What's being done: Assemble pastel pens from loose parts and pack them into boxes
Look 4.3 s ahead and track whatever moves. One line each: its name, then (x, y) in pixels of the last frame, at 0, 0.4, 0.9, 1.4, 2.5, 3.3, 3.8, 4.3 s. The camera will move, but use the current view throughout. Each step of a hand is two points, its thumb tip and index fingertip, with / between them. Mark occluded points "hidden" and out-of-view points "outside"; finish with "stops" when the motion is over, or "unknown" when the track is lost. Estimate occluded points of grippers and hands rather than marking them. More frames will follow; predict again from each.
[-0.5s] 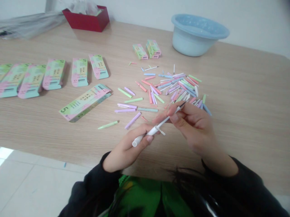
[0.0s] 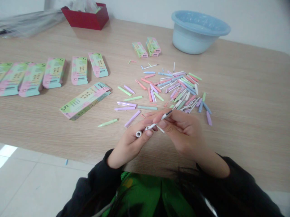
white pen barrel with clip: (150, 128) (137, 127) hidden hidden hidden hidden hidden hidden
white tapered pen barrel: (139, 134) (124, 130) (126, 131) (125, 130) (125, 132) (126, 132) (127, 133) (130, 133)
white ink refill: (164, 118) (144, 118) (144, 119) (142, 117) (142, 117) (141, 117) (144, 119) (146, 120)
left hand: (154, 130)/(161, 123) (140, 122)/(133, 139) (140, 123)/(136, 138) (137, 122)/(133, 137) (136, 122)/(133, 136) (136, 122)/(132, 136) (137, 124)/(133, 137) (139, 126)/(134, 139)
right hand: (155, 123)/(148, 126) (184, 112)/(181, 106) (182, 102)/(176, 104) (176, 89)/(170, 91) (163, 91)/(160, 94) (166, 93)/(165, 94) (162, 96)/(163, 100) (159, 106)/(156, 110)

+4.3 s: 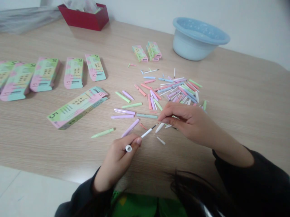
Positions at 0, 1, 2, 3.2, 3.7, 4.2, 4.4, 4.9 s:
white pen barrel with clip: hidden hidden hidden (146, 152) (148, 152) (148, 148) (147, 147) (147, 144)
white tapered pen barrel: (129, 148) hidden (181, 135) (174, 139) (179, 136) (181, 134) (179, 134) (224, 117)
white ink refill: (147, 133) hidden (155, 137) (154, 145) (158, 145) (159, 145) (159, 144) (192, 125)
left hand: (139, 139)/(133, 155) (137, 141)/(142, 151) (148, 144)/(145, 158) (150, 155)/(164, 146) (156, 155)/(159, 158) (158, 149)/(148, 164) (157, 148)/(151, 162) (149, 148)/(157, 146)
right hand: (162, 119)/(159, 124) (131, 148)/(133, 154) (184, 134)/(173, 128) (168, 145)/(167, 146) (170, 139)/(171, 140) (175, 132)/(168, 142) (170, 132)/(163, 145) (211, 110)/(206, 123)

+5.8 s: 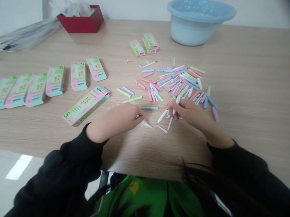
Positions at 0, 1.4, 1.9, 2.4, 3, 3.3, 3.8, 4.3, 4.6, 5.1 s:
white pen barrel with clip: (147, 123) (197, 181) (192, 162) (152, 114) (143, 110) (129, 99) (155, 110) (155, 108) stops
white tapered pen barrel: (176, 105) hidden hidden (172, 115) (168, 113) stops
white ink refill: (171, 122) hidden hidden (181, 129) stops
small white pen plunger: hidden hidden hidden (164, 118) (176, 96) (170, 130) hidden hidden hidden hidden
left hand: (144, 116)/(142, 122) (191, 178)/(198, 169) (185, 160)/(188, 158) (164, 117)/(161, 121) (150, 102)/(155, 110) (134, 94)/(138, 98) (157, 113)/(157, 110) (160, 115)/(166, 109) (155, 98)/(167, 108) (154, 100)/(165, 108)
right hand: (166, 105)/(171, 114) (165, 103)/(161, 106) (166, 104)/(162, 107) (171, 109)/(164, 101) (179, 93)/(180, 96) (174, 127)/(174, 131) (168, 109)/(165, 109) (162, 107)/(162, 115) (163, 108)/(162, 114) (165, 107)/(165, 116)

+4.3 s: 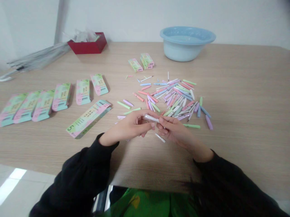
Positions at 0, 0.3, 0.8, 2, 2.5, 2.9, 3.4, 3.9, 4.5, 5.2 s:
white pen barrel with clip: (151, 119) (153, 119) (153, 119) (152, 116) (158, 114) (157, 115) (157, 120) (159, 117) (160, 120) (156, 117)
small white pen plunger: hidden hidden hidden hidden hidden (172, 115) (169, 117) (170, 121) (165, 124) (161, 125)
left hand: (156, 126)/(161, 120) (150, 112)/(162, 120) (149, 114)/(160, 120) (147, 110)/(150, 120) (156, 118)/(153, 129) (158, 121)/(159, 128) (164, 129)/(169, 128) (161, 128)/(165, 128) (162, 129)/(167, 133) (160, 127)/(165, 131)
right hand: (158, 119)/(159, 125) (159, 119)/(159, 125) (160, 118)/(161, 126) (162, 118)/(163, 123) (165, 115)/(167, 122) (168, 117)/(163, 114) (168, 116)/(171, 118) (167, 122)/(164, 121) (163, 126)/(165, 126) (164, 126)/(160, 126)

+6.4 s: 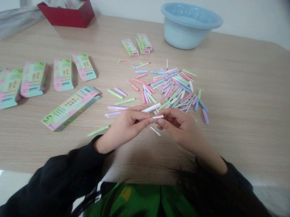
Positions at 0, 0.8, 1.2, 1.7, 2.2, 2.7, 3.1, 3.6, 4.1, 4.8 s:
white pen barrel with clip: (151, 108) (156, 115) (161, 115) (161, 118) (159, 118) (159, 119) (158, 114) (140, 105) (158, 125) (161, 130)
small white pen plunger: (158, 117) (185, 106) (174, 111) (171, 110) (171, 111) hidden hidden hidden hidden hidden
left hand: (155, 120)/(161, 125) (154, 120)/(163, 115) (155, 121)/(164, 110) (159, 125)/(162, 130) (162, 126)/(163, 131) (159, 126)/(164, 129) (159, 123)/(163, 128) (146, 109)/(151, 113) (157, 127)/(164, 128) (158, 131)/(167, 134)
right hand: (157, 120)/(156, 118) (183, 107)/(180, 109) (177, 112)/(175, 113) (170, 115)/(169, 113) (168, 118)/(165, 110) (167, 117)/(158, 111) (167, 120)/(163, 111) (167, 119)/(161, 117) (165, 130)/(169, 118) (160, 134)/(151, 130)

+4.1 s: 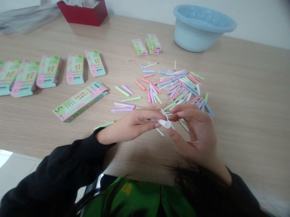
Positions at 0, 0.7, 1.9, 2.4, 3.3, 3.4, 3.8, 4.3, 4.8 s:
white pen barrel with clip: (164, 124) (166, 129) (153, 129) (162, 135) (159, 133) (157, 131) (154, 131) (154, 132) (151, 132)
white tapered pen barrel: hidden hidden (176, 104) (216, 90) (199, 106) (190, 113) (190, 112) (191, 119) (230, 111)
white ink refill: (184, 126) (184, 126) (177, 125) (180, 125) (171, 129) (166, 129) (164, 128) (163, 132) (190, 125)
left hand: (163, 126)/(169, 128) (163, 130)/(172, 134) (151, 137)/(155, 137) (161, 143)/(167, 141) (157, 140)/(165, 140) (154, 137)/(160, 141) (152, 136)/(160, 134) (151, 136)/(161, 131) (148, 137)/(157, 133)
right hand: (170, 129)/(177, 117) (166, 133)/(158, 127) (175, 115)/(174, 119) (188, 113)/(185, 113) (177, 122)/(172, 123) (171, 125)/(164, 128) (167, 127)/(158, 127) (181, 116)/(163, 125) (225, 106)/(204, 121)

